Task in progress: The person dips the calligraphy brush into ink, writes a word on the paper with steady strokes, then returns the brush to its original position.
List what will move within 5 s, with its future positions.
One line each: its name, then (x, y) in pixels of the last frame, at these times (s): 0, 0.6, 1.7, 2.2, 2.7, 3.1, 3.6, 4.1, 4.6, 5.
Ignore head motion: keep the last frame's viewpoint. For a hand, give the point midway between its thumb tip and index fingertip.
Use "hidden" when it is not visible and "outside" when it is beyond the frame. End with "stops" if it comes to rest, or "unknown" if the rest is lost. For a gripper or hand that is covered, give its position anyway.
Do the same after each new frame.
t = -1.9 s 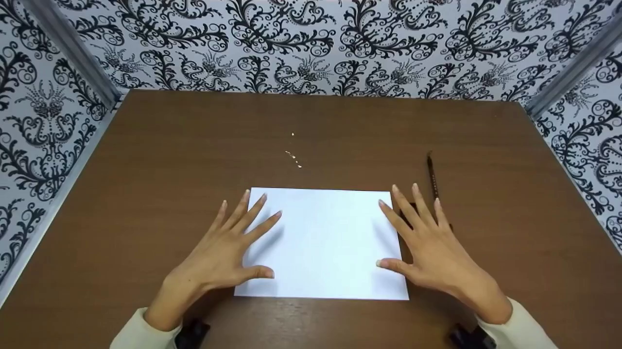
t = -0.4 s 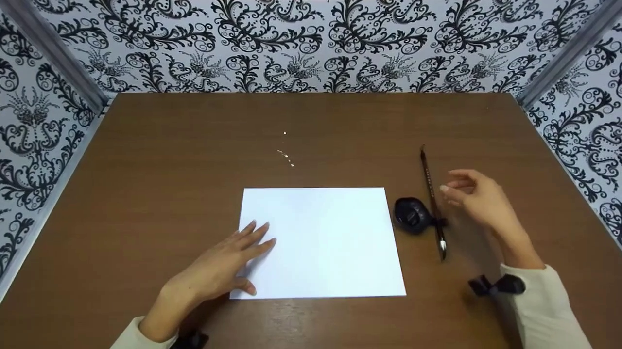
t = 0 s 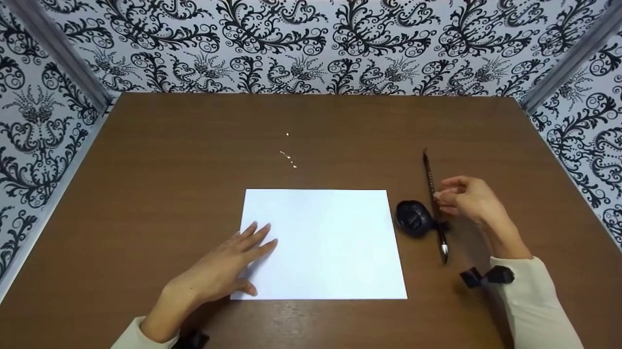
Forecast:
dark wooden calligraphy brush: (434, 205) (435, 204) (465, 156) (450, 162) (416, 146) (343, 145) (304, 146) (303, 149) (301, 153) (297, 156)
right hand: (440, 192) (435, 194) (463, 165) (448, 170) (412, 151) (340, 149) (304, 152) (304, 155) (302, 158) (297, 162)

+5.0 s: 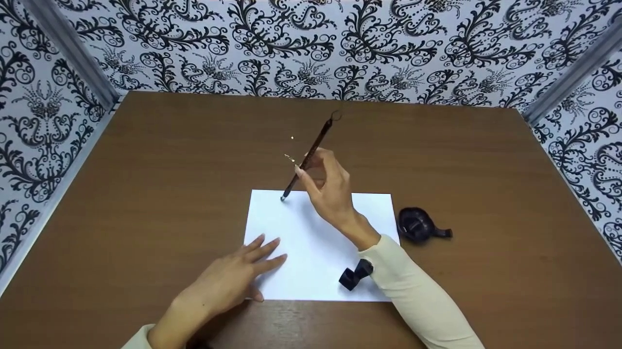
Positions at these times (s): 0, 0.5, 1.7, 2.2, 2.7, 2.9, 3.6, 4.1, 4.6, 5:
dark wooden calligraphy brush: (307, 159) (300, 163) (306, 160) (308, 160) (305, 161) (303, 163) (297, 168) (298, 167) (303, 163) (307, 160)
right hand: (303, 165) (295, 171) (300, 168) (302, 167) (299, 168) (298, 169) (294, 175) (295, 174) (299, 169) (304, 165)

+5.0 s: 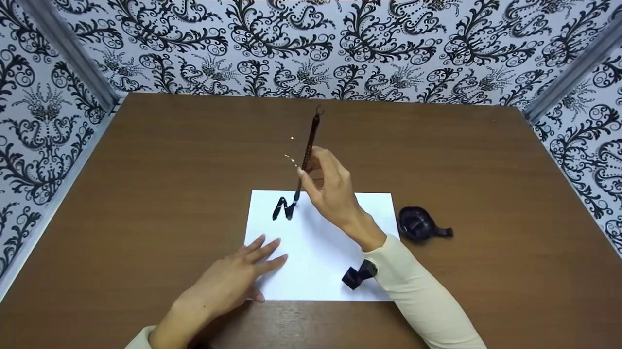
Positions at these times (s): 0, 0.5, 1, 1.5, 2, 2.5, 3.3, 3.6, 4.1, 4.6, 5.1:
dark wooden calligraphy brush: (306, 160) (310, 157) (326, 156) (333, 158) (331, 159) (328, 161) (323, 165) (324, 165) (322, 168) (324, 167) (330, 163)
right hand: (303, 166) (307, 162) (321, 162) (329, 164) (327, 165) (323, 168) (319, 171) (319, 172) (318, 176) (321, 173) (327, 167)

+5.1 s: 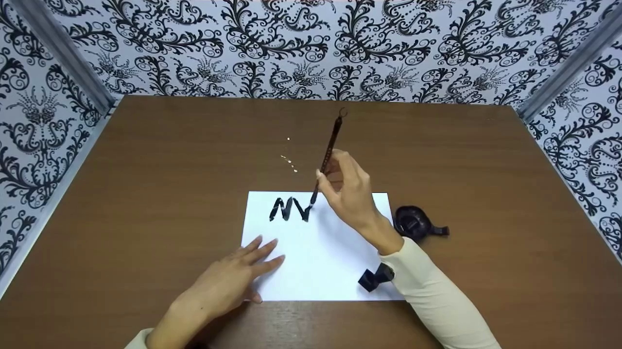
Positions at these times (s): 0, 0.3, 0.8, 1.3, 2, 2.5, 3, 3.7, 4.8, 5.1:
dark wooden calligraphy brush: (326, 163) (328, 160) (333, 156) (360, 161) (352, 160) (349, 162) (346, 163) (340, 168) (344, 166) (361, 159)
right hand: (322, 168) (325, 165) (331, 161) (353, 166) (346, 166) (344, 168) (341, 170) (335, 176) (340, 174) (353, 166)

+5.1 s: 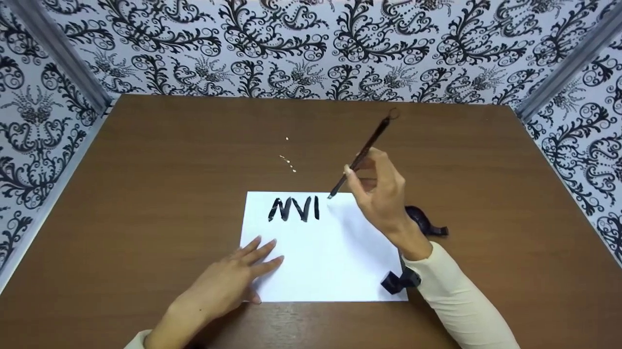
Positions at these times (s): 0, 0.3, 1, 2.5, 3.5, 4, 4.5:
dark wooden calligraphy brush: (360, 158) (360, 160) (352, 165) (357, 160) (353, 162) (350, 165) (346, 166)

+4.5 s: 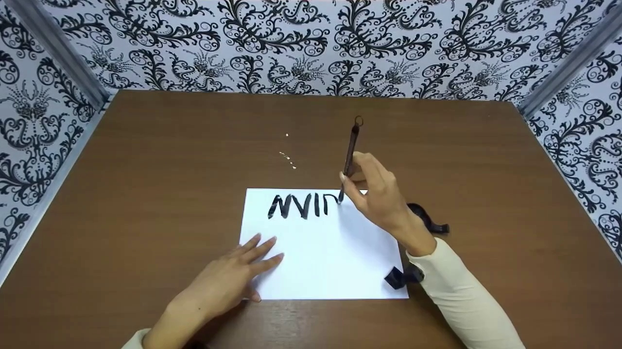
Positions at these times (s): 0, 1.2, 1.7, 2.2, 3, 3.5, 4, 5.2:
dark wooden calligraphy brush: (348, 164) (341, 170) (374, 164) (377, 163) (373, 165) (370, 168) (368, 171) (391, 156)
right hand: (346, 170) (337, 180) (369, 172) (373, 171) (368, 173) (365, 176) (364, 178) (385, 163)

